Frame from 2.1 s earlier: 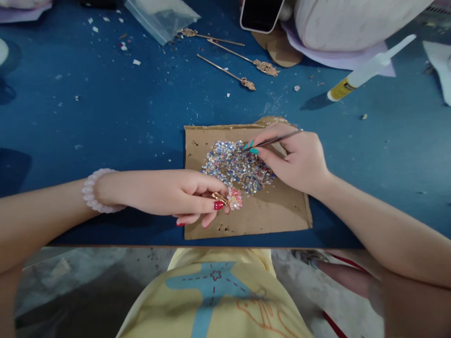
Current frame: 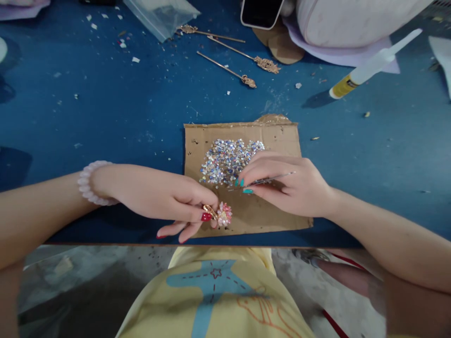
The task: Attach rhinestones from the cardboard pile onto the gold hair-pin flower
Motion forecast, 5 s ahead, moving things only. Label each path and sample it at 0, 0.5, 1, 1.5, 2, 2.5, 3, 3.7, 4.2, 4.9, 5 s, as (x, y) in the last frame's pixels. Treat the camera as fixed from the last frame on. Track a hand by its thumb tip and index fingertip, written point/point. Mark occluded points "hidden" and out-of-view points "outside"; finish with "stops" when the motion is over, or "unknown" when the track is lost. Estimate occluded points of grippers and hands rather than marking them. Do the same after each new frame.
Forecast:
metal tweezers: (264, 180) (263, 181) (262, 182) (262, 184) (262, 185) (262, 186) (263, 187) (263, 188) (262, 191) (287, 199) (285, 203)
left hand: (208, 220)/(194, 230) (206, 221)/(197, 233) (203, 223)/(199, 234) (202, 221)/(200, 233) (200, 223)/(199, 233) (202, 223)/(198, 233) (203, 220)/(202, 233) (203, 221)/(202, 234) (204, 221)/(201, 231) stops
right hand: (245, 181)/(244, 192) (245, 181)/(243, 192) (245, 181)/(244, 192) (244, 183)/(244, 193) (244, 183)/(243, 193) (244, 184)/(243, 193) (244, 184)/(243, 195) (244, 185)/(243, 196) (245, 186)/(244, 196) (256, 198)/(259, 214) (255, 203)/(257, 217)

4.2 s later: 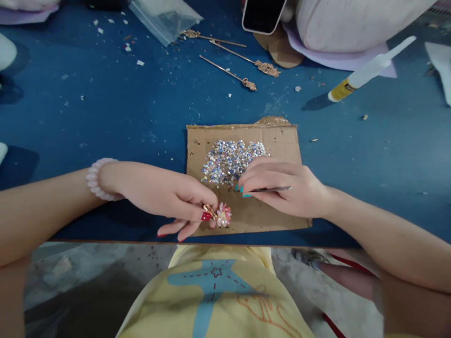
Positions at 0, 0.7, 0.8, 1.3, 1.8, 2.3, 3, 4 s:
metal tweezers: (262, 191) (286, 199) (284, 202) (279, 206) (279, 208) (279, 206) (280, 206) (287, 202)
left hand: (205, 220)/(202, 229) (208, 217)/(205, 230) (210, 216)/(203, 228) (212, 216)/(201, 226) (211, 216)/(200, 227) (212, 216)/(197, 225) stops
right hand: (246, 186)/(244, 196) (256, 198)/(258, 213) (255, 202)/(257, 216) (253, 203)/(253, 217) (251, 204)/(252, 215) (253, 203)/(253, 216) (253, 205)/(253, 215) (255, 200)/(254, 213)

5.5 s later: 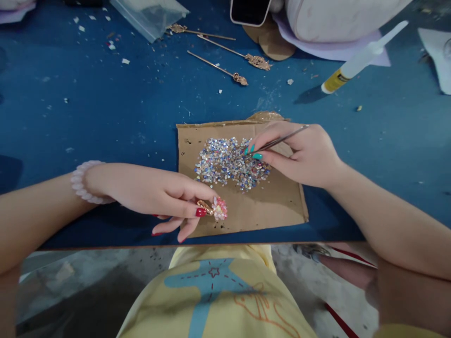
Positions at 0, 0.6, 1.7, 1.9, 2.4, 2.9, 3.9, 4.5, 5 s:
metal tweezers: (275, 142) (269, 148) (270, 147) (270, 147) (270, 152) (268, 157) (271, 160) (260, 189) (261, 186)
left hand: (205, 211)/(216, 226) (206, 212)/(214, 227) (207, 213)/(214, 229) (206, 213)/(214, 229) (207, 213)/(222, 226) (207, 213)/(219, 228) (205, 213)/(212, 227) (203, 222)/(191, 225) (204, 219)/(195, 229)
right hand: (256, 152)/(250, 154) (250, 154)/(245, 159) (252, 152)/(246, 158) (253, 153)/(247, 159) (251, 157)/(246, 164) (250, 160)/(246, 168) (251, 164)/(247, 174) (244, 187)/(242, 196) (244, 186)/(241, 195)

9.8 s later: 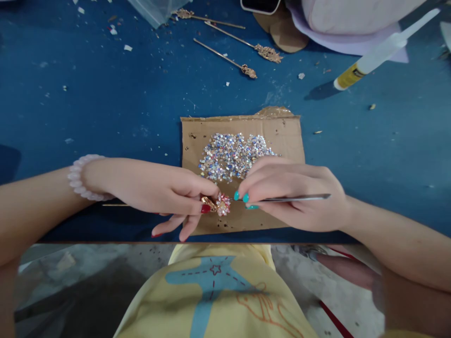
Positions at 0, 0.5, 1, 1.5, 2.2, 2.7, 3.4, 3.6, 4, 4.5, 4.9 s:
gold hairpin with pink flower: (216, 204) (216, 203) (216, 203) (217, 204) (222, 181) (221, 157) (209, 182) stops
metal tweezers: (280, 199) (275, 200) (276, 201) (277, 197) (313, 166) (326, 177) (246, 196) stops
left hand: (209, 211)/(203, 221) (210, 213)/(207, 222) (210, 214)/(205, 221) (210, 215)/(206, 221) (197, 178)/(227, 182) (199, 161)/(203, 171) (200, 195)/(192, 201) (199, 195)/(196, 203) (203, 192)/(199, 200) (204, 193)/(204, 202) (201, 195)/(203, 202)
right hand: (249, 198)/(248, 210) (246, 197)/(244, 210) (247, 198)/(245, 211) (248, 194)/(244, 207) (266, 167)/(268, 175) (266, 180)/(269, 189) (228, 196)/(228, 201) (228, 194)/(227, 202) stops

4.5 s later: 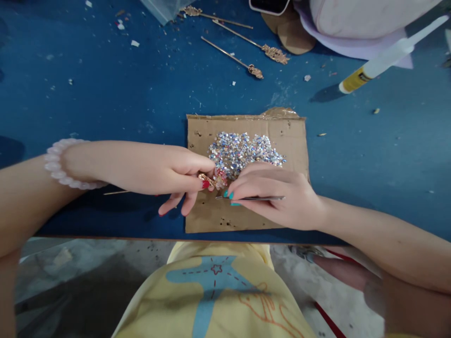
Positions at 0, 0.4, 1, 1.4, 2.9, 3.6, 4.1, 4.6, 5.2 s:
gold hairpin with pink flower: (214, 180) (214, 181) (213, 180) (213, 184) (214, 190) stops
metal tweezers: (251, 198) (250, 197) (252, 198) (278, 186) (274, 189) (272, 189) (268, 190) stops
left hand: (207, 191)/(207, 200) (205, 193)/(206, 200) (205, 194)/(204, 201) (201, 196)/(201, 204) (201, 200)/(199, 207) (202, 199)/(205, 206) (203, 197)/(195, 200) (204, 197)/(198, 202) (206, 200)/(200, 203)
right hand: (232, 196)/(233, 204) (233, 196)/(232, 204) (234, 196)/(233, 205) (247, 187)/(247, 196) (244, 185)/(241, 196) (244, 188)/(242, 198) stops

